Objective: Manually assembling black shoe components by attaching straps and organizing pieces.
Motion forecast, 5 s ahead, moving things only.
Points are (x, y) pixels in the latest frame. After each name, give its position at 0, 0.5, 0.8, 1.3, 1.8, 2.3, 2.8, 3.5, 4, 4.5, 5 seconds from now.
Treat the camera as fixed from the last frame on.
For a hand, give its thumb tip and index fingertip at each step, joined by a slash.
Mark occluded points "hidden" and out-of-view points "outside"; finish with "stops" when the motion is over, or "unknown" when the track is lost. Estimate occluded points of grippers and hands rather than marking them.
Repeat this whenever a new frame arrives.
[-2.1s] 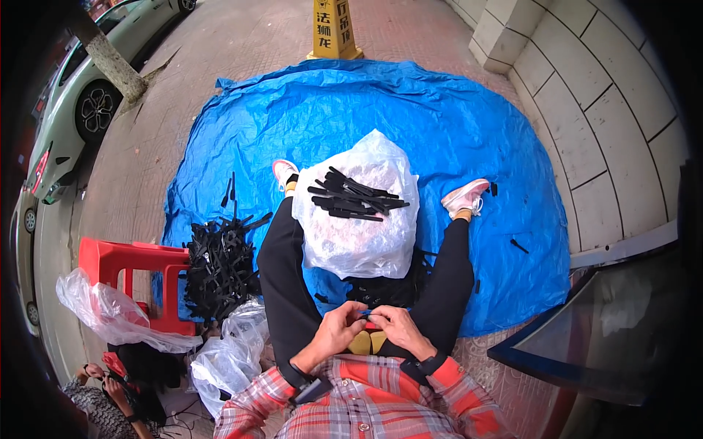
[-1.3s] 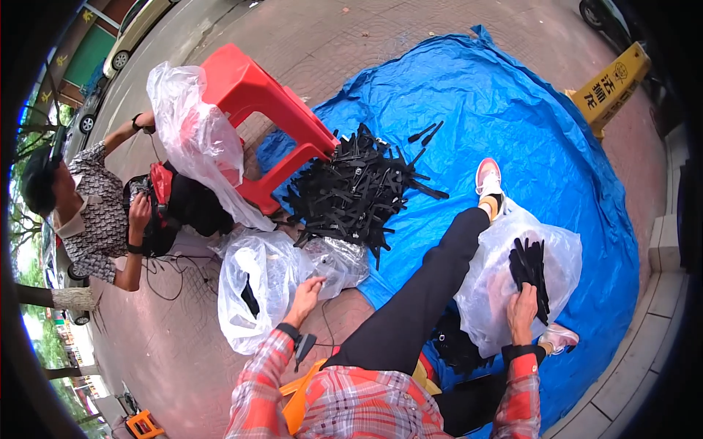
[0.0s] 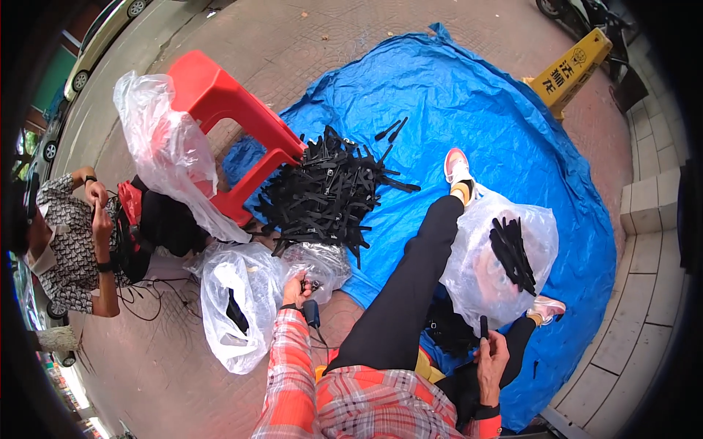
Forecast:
black strap: (483, 329) (471, 336) (460, 344) (440, 357) (439, 359) (441, 360) (460, 355) (466, 365) (468, 370) (470, 370) (460, 364)
handful of small metal buckles: (308, 286) (291, 299) (361, 317) (418, 357) (423, 356) (427, 360) (438, 358) (444, 364) (444, 367) (445, 366) (443, 355)
left hand: (300, 275)/(304, 274) (286, 290)/(292, 289) (363, 299)/(381, 298) (434, 346)/(443, 340) (438, 364)/(444, 354) (447, 367)/(452, 358) (457, 362)/(460, 350) (462, 368)/(461, 364) (461, 369)/(465, 365) (461, 371)/(464, 367) (461, 360)/(467, 351)
right hand: (484, 340)/(485, 334) (471, 348)/(475, 334) (461, 355)/(463, 344) (447, 369)/(440, 358) (451, 371)/(445, 366) (453, 368)/(448, 368) (469, 355)/(465, 357) (474, 361)/(465, 365) (478, 365)/(469, 369) (481, 366)/(470, 369) (456, 378)/(470, 370)

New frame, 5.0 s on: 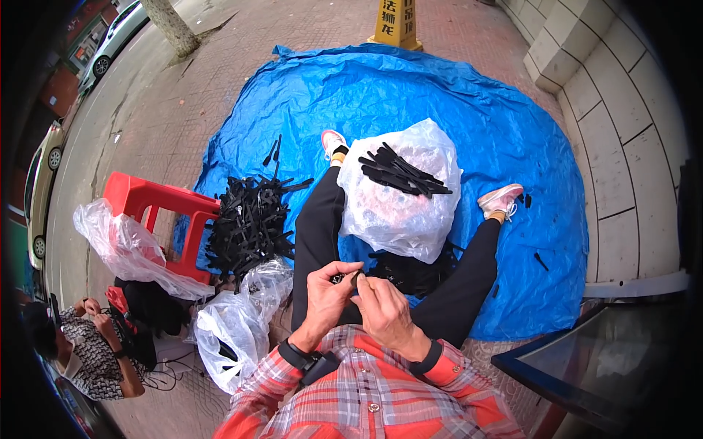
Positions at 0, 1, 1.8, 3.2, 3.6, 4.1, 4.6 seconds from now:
black strap: (357, 280) (363, 282) (375, 285) (395, 280) hidden hidden hidden
handful of small metal buckles: (336, 279) (337, 287) (349, 289) (359, 290) (350, 291) (349, 288) (346, 285)
black strap: hidden hidden hidden hidden (418, 181) (433, 200) (395, 273)
left hand: (359, 276)/(362, 267) (364, 292)/(367, 277) (373, 293)/(374, 282) (367, 276)/(375, 284) (356, 278)/(364, 282) (361, 271)/(371, 276) (368, 286)/(368, 288)
right hand: (362, 294)/(363, 280) (373, 283)/(368, 284) (382, 284)/(388, 270) (405, 282)/(406, 282) (427, 193)/(428, 186) (434, 205)/(433, 207) (400, 286)/(401, 273)

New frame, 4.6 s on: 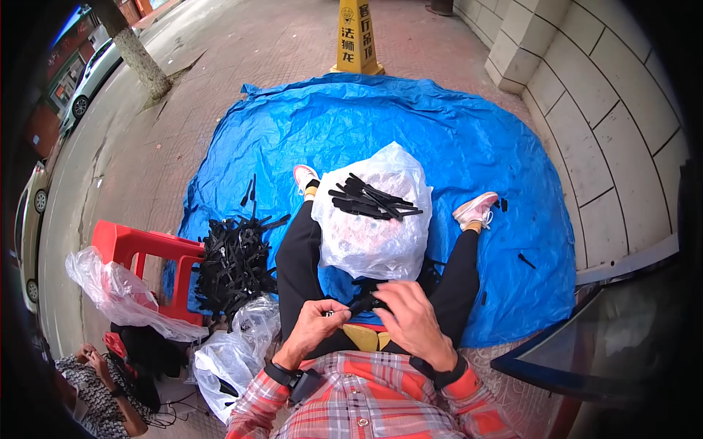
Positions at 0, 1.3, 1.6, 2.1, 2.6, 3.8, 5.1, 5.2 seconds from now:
black strap: (371, 297) (352, 309) (353, 313) (340, 313) (348, 305) (358, 298) (353, 313) (353, 314)
left hand: (348, 313)/(348, 314) (336, 293)/(341, 296) (337, 298)/(344, 295) (341, 317)/(343, 307) (351, 314)/(349, 305) (349, 302)/(352, 297) (344, 316)/(348, 306) (345, 315)/(349, 306)
right hand: (377, 309)/(376, 297) (359, 313)/(352, 310) (357, 315)/(350, 313) (355, 319)/(352, 318) (356, 308)/(358, 299) (361, 293)/(359, 301) (358, 317)/(360, 306) (357, 318)/(359, 308)

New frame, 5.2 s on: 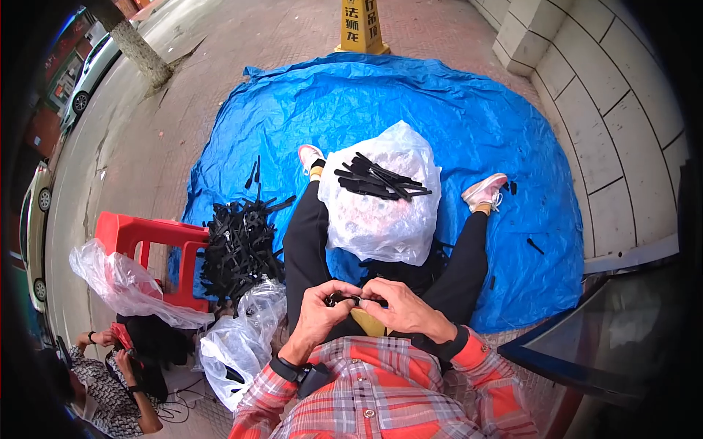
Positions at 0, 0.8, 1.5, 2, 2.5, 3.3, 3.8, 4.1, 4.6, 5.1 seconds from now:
handful of small metal buckles: (332, 300) (337, 295) (344, 299) (343, 299) (342, 298) (341, 297) (345, 282) (333, 283) (334, 302) (328, 292)
black strap: hidden hidden hidden hidden hidden (390, 189) (393, 233) (385, 269) (373, 288) (364, 294)
left hand: (352, 301)/(357, 292) (359, 297)/(360, 292) (366, 300)/(367, 292) (350, 290)/(356, 279) (365, 295)/(369, 292) (346, 284)/(352, 289) (345, 272)/(354, 269) (350, 284)/(353, 275) (346, 288)/(354, 279) (346, 292)/(349, 281)
right hand: (365, 304)/(366, 294) (365, 291)/(355, 279) (377, 294)/(379, 284) (375, 296)/(370, 303) (371, 293)/(372, 297) (395, 194)/(397, 188) (395, 233)/(392, 225) (400, 272)/(402, 269) (399, 303)/(394, 291) (386, 301)/(379, 288)

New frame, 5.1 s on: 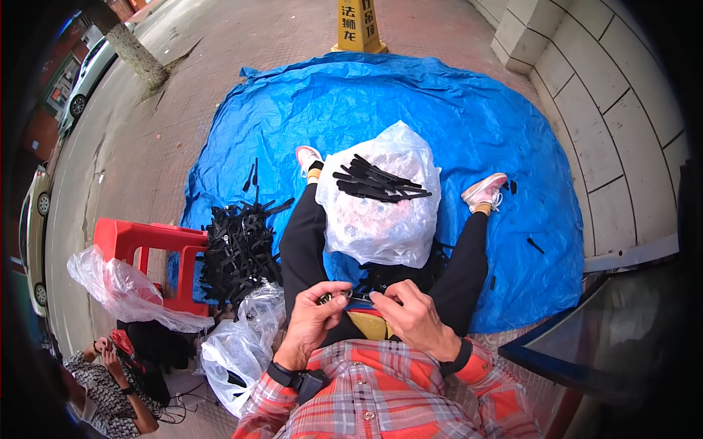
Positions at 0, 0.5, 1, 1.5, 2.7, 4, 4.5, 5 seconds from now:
handful of small metal buckles: (326, 299) (327, 304) (325, 313) (333, 318) (338, 303) (337, 299) (337, 306) (337, 308)
black strap: (362, 300) (362, 301) (352, 311) (351, 315) (369, 295) (359, 297) (357, 302) (357, 306)
left hand: (344, 299)/(347, 287) (342, 303)/(349, 291) (352, 320)/(352, 305) (360, 319)/(359, 309) (358, 299)/(360, 293) (348, 296)/(355, 289) (363, 311)/(361, 295) (364, 313)/(361, 304)
right hand: (385, 307)/(377, 294) (375, 314)/(374, 302) (370, 320)/(368, 312) (364, 323)/(363, 319) (370, 288)/(369, 296) (374, 308)/(374, 294) (369, 308)/(367, 309) (365, 299)/(357, 302)

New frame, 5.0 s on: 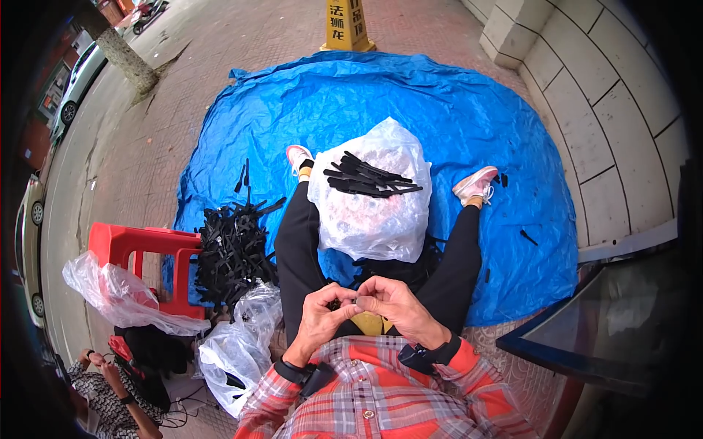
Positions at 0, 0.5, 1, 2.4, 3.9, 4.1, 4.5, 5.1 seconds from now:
black strap: (354, 301) (370, 304) (369, 301) hidden hidden hidden hidden hidden
black strap: hidden hidden hidden (374, 190) (348, 298) (345, 304) (346, 288) (354, 282)
left hand: (361, 308)/(357, 300) (370, 314)/(370, 301) (360, 304)/(356, 284) (342, 281)/(350, 280) (349, 305)/(350, 292) (356, 311)/(355, 298) (352, 293)/(349, 286) (353, 289)/(349, 283)
right hand: (361, 293)/(354, 296) (374, 305)/(375, 291) (373, 299)/(369, 307) (402, 199)/(402, 196) (366, 306)/(363, 303) (361, 304)/(360, 303) (354, 295)/(363, 281) (355, 277)/(359, 278)

